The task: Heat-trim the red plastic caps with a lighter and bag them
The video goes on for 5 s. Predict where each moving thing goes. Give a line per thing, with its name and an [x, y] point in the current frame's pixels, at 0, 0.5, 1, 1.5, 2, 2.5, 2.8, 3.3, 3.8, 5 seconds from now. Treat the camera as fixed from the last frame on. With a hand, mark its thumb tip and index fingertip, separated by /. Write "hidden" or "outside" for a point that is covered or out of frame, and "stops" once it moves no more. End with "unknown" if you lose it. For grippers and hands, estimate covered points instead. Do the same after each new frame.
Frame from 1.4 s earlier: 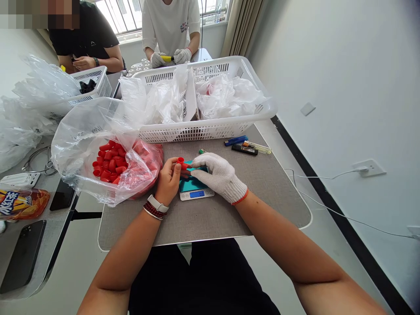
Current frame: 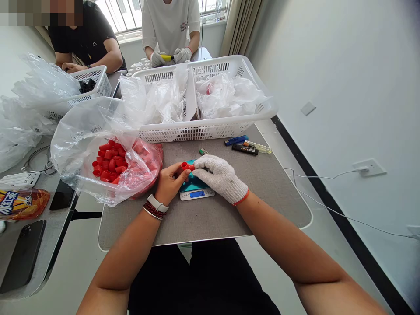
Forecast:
left hand: [191, 169]/[190, 169] [190, 168]/[187, 176] [190, 169]/[185, 181] [192, 170]/[192, 168] [191, 169]/[191, 172] [190, 168]/[185, 181] [193, 170]/[190, 176] [187, 167]/[183, 178] [193, 171]/[189, 170] [193, 171]/[189, 174]

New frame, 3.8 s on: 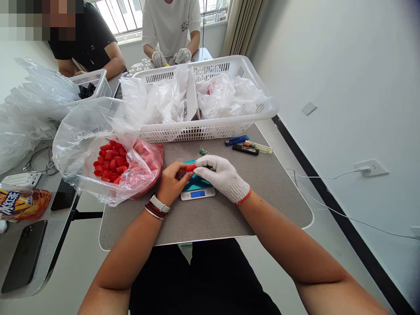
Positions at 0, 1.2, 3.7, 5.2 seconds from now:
red plastic cap: [190, 168] [191, 169] [177, 185] hidden
small clear plastic bag: hidden hidden [178, 96] [227, 204]
left hand: [194, 171]/[189, 170] [194, 171]/[189, 174] [173, 195]/[178, 181] [178, 229]/[205, 182]
right hand: [195, 169]/[193, 170] [194, 170]/[191, 172] [178, 95]/[178, 98] [272, 187]/[262, 185]

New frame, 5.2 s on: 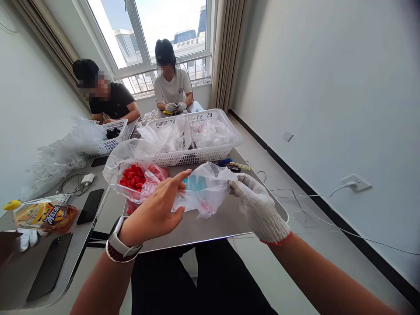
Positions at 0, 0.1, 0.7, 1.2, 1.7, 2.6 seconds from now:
small clear plastic bag: [206, 189] [206, 192] [208, 205] [204, 211] [195, 226] [217, 206]
left hand: [182, 204]/[191, 173] [185, 203]/[195, 172] [201, 192]/[201, 197] [206, 205]/[209, 187] [208, 201]/[198, 196] [207, 220]/[205, 224]
right hand: [228, 180]/[226, 181] [225, 181]/[224, 183] [218, 186]/[217, 181] [207, 187]/[204, 191] [204, 216]/[195, 210] [236, 187]/[230, 187]

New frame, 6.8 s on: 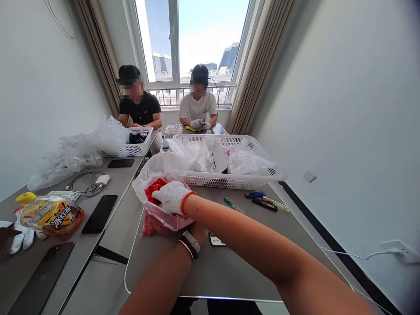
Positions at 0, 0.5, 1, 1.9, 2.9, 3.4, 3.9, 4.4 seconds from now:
green-topped lighter: [234, 206] [234, 206] [234, 206] [234, 206] [234, 206] [235, 201] [241, 195] [250, 203]
right hand: [159, 205]/[158, 199] [166, 195]/[159, 191] [222, 208]/[217, 207] [242, 207]/[241, 198] [244, 207]/[241, 200] [245, 204]/[240, 203] [246, 201]/[243, 197] [250, 194]/[247, 203]

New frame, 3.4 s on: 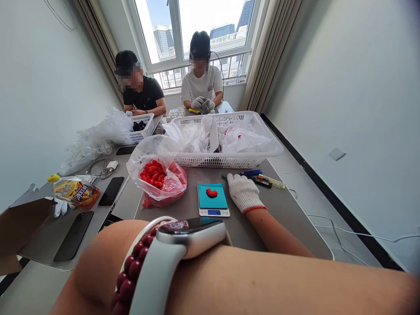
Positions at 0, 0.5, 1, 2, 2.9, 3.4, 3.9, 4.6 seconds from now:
red plastic cap: [211, 193] [211, 193] [212, 193] [210, 185] stops
green-topped lighter: [224, 178] [231, 172] [235, 178] [226, 183] [224, 185] stops
right hand: [232, 180]/[230, 180] [234, 177]/[233, 174] [235, 170]/[233, 178] [228, 173]/[227, 186] [225, 174]/[225, 187] stops

